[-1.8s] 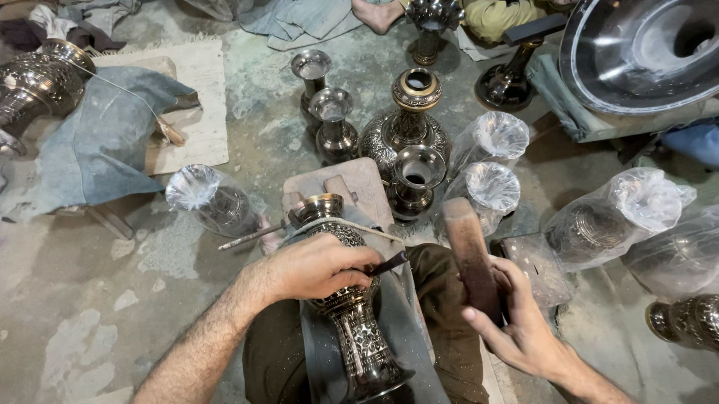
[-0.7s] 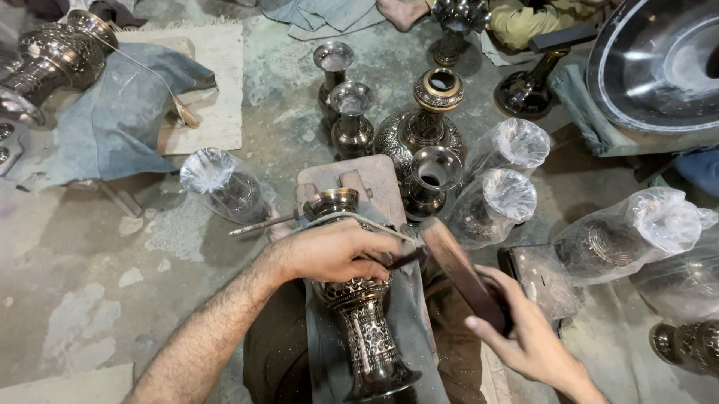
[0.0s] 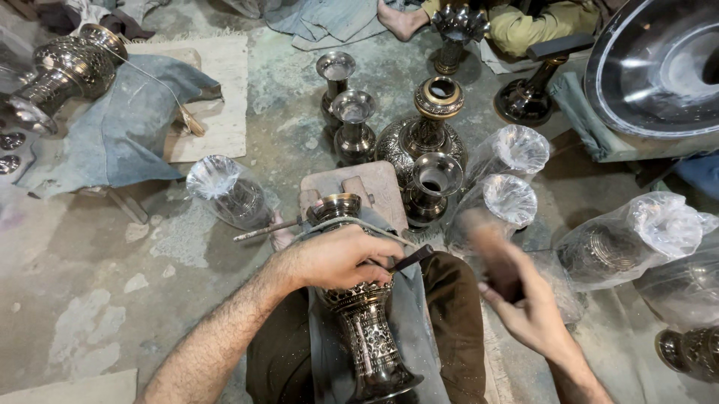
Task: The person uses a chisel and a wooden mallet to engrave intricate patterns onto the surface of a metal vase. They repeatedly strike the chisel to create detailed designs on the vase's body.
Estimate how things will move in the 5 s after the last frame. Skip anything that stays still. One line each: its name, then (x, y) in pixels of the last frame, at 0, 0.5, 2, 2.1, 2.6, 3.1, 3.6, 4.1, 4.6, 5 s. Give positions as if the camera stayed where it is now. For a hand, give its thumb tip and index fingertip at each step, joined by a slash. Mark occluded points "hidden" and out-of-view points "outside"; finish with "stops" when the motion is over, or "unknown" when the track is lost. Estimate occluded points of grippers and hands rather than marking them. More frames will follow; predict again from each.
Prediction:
wooden mallet: (494, 258) (439, 279) (402, 187) (420, 183) (432, 184) (450, 180) (463, 197) (413, 178) (441, 174) (447, 259)
small metal chisel: (411, 258) (334, 258) (339, 270) (341, 271) (346, 270) (352, 267) (345, 261) (343, 261) (333, 256) (348, 267)
left hand: (385, 282)/(403, 262) (343, 280)/(346, 264) (348, 282)/(342, 270) (349, 282)/(342, 269) (352, 283)/(347, 272) (356, 286)/(358, 273) (352, 279)/(352, 264) (350, 276)/(349, 263) (348, 275)/(348, 263) (353, 288)/(359, 267)
right hand: (481, 288)/(498, 242) (453, 301)/(452, 255) (428, 195)/(383, 163) (419, 199)/(381, 159) (436, 195)/(393, 164) (446, 196)/(403, 165) (455, 211)/(414, 182) (434, 192)/(395, 142) (444, 182)/(390, 156) (450, 291)/(425, 223)

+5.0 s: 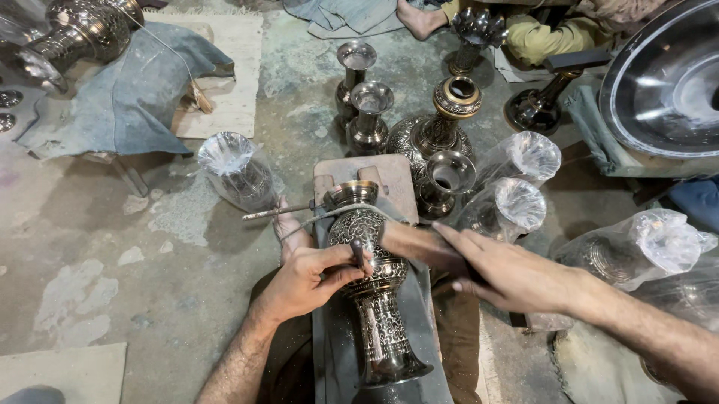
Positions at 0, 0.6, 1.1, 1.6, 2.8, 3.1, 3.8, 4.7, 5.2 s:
wooden mallet: (455, 256) (438, 244) (439, 243) (442, 247) (447, 249) (463, 222) (477, 252) (473, 209) (477, 207)
small metal chisel: (358, 256) (363, 267) (366, 261) (365, 265) (370, 257) (370, 252) (365, 242) (367, 248) (370, 246)
left hand: (361, 276)/(369, 257) (358, 278)/(364, 261) (356, 277)/(365, 264) (357, 277)/(364, 260) (361, 277)/(375, 262) (361, 272)/(372, 249) (359, 266)/(371, 241) (361, 268)/(371, 248) (360, 269)/(374, 250)
right hand: (455, 288)/(436, 220) (456, 274)/(433, 211) (451, 278)/(430, 219) (462, 281)/(437, 229) (479, 288)/(448, 231) (475, 269)/(466, 205) (476, 262)/(446, 216) (455, 231)/(447, 182) (471, 222)/(459, 174)

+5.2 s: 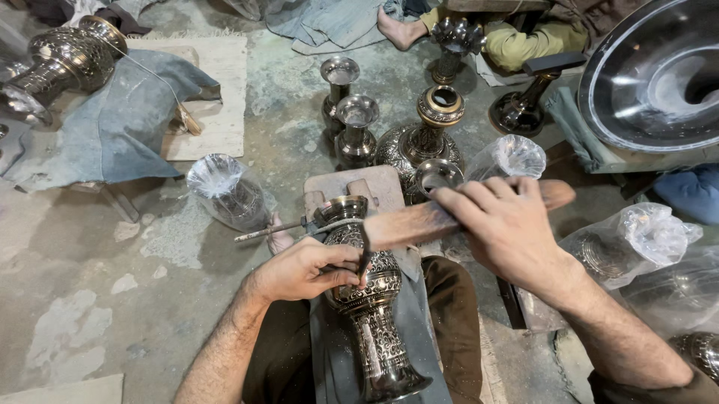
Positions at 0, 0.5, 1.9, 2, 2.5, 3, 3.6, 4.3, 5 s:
wooden mallet: (466, 214) (470, 215) (447, 241) (453, 242) (443, 209) (450, 212) (455, 204) (459, 206) (440, 213)
small metal chisel: (364, 259) (368, 258) (363, 256) (368, 252) (363, 254) (364, 259) (367, 260) (370, 258) (369, 244)
left hand: (355, 282)/(369, 263) (355, 283)/(371, 264) (372, 278)/(368, 264) (373, 273)/(369, 250) (366, 275)/(358, 250) (363, 279)/(358, 251) (363, 282)/(361, 253) (366, 281)/(365, 251) (367, 272)/(367, 243)
right hand: (462, 228)/(446, 183) (464, 230)/(453, 181) (461, 286)/(458, 229) (457, 282)/(455, 229) (455, 238)/(453, 183) (468, 228)/(455, 186) (468, 232)/(458, 186) (477, 231)/(464, 190) (451, 238)/(442, 197)

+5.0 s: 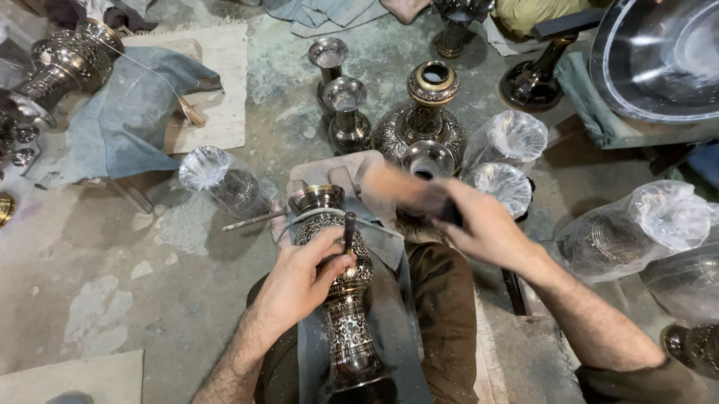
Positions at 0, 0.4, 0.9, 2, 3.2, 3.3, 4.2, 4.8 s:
wooden mallet: (427, 199) (448, 186) (429, 295) (442, 317) (411, 196) (419, 199) (421, 197) (417, 186)
small metal chisel: (349, 232) (349, 238) (262, 305) (326, 297) (341, 263) (341, 263) (346, 258) (347, 256)
left hand: (348, 260)/(348, 231) (350, 261)/(345, 229) (291, 316)/(281, 299) (339, 310)/(332, 290) (350, 281)/(339, 261) (351, 281)/(339, 262) (352, 279)/(344, 263) (350, 279)/(343, 257)
right hand: (439, 224)/(428, 181) (460, 200)/(433, 160) (426, 339)/(425, 303) (429, 359)/(424, 314) (439, 208)/(400, 173) (436, 219)/(401, 173) (432, 215)/(403, 175) (442, 202)/(413, 162)

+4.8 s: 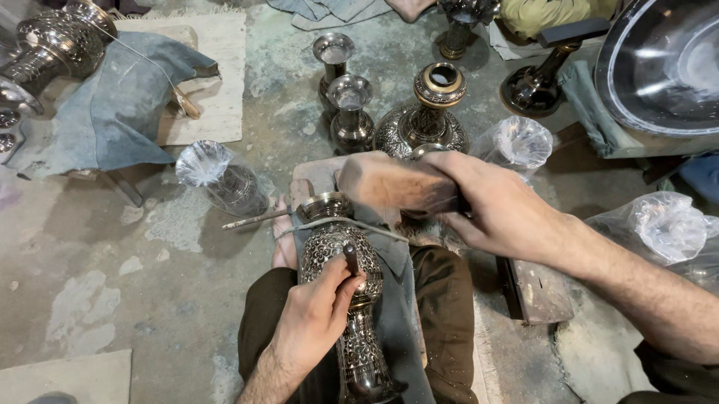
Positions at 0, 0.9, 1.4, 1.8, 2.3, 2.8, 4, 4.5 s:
wooden mallet: (427, 191) (431, 180) (447, 212) (449, 227) (443, 189) (427, 236) (453, 223) (459, 230)
small metal chisel: (352, 259) (348, 253) (337, 248) (339, 251) (336, 245) (359, 254) (366, 258) (366, 259)
left hand: (354, 282)/(347, 259) (355, 276)/(349, 255) (347, 273)/(339, 247) (349, 271)/(341, 248) (348, 267)/(338, 245) (357, 280)/(355, 251) (360, 282)/(360, 257) (361, 282)/(362, 260)
right hand: (451, 207)/(424, 166) (438, 215)/(421, 159) (447, 232)/(427, 188) (432, 246)/(412, 197) (444, 205)/(400, 167) (436, 254)/(435, 232) (464, 248)/(458, 220) (463, 245)/(456, 216)

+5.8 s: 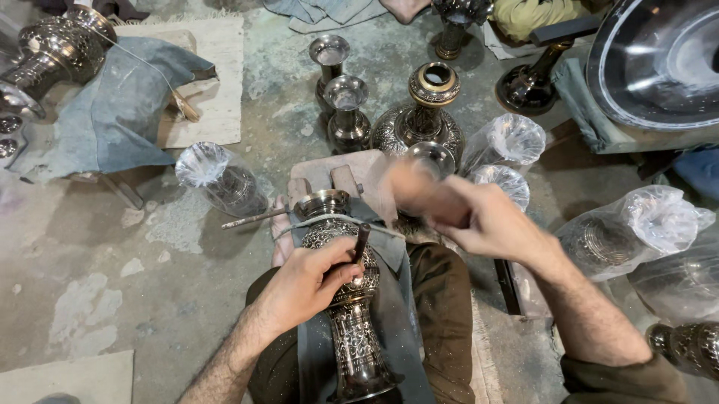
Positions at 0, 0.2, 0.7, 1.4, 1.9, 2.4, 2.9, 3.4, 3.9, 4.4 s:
wooden mallet: (438, 200) (443, 186) (431, 210) (437, 210) (454, 211) (462, 228) (443, 257) (459, 242) (465, 247) (469, 243)
small metal chisel: (361, 244) (361, 243) (357, 251) (361, 252) (364, 251) (365, 257) (373, 265) (377, 265) (376, 266) (381, 263)
left hand: (358, 271)/(353, 250) (359, 273)/(354, 252) (354, 276)/(353, 251) (357, 275)/(354, 257) (360, 276)/(358, 254) (358, 279)/(363, 256) (363, 284)/(370, 267) stops
right hand: (443, 226)/(446, 203) (453, 224)/(443, 196) (435, 234)/(428, 208) (453, 224)/(445, 202) (457, 230)/(440, 193) (467, 243)/(456, 210) (444, 276)/(440, 245) (470, 265)/(463, 231) (474, 264)/(464, 232) (475, 262)/(471, 232)

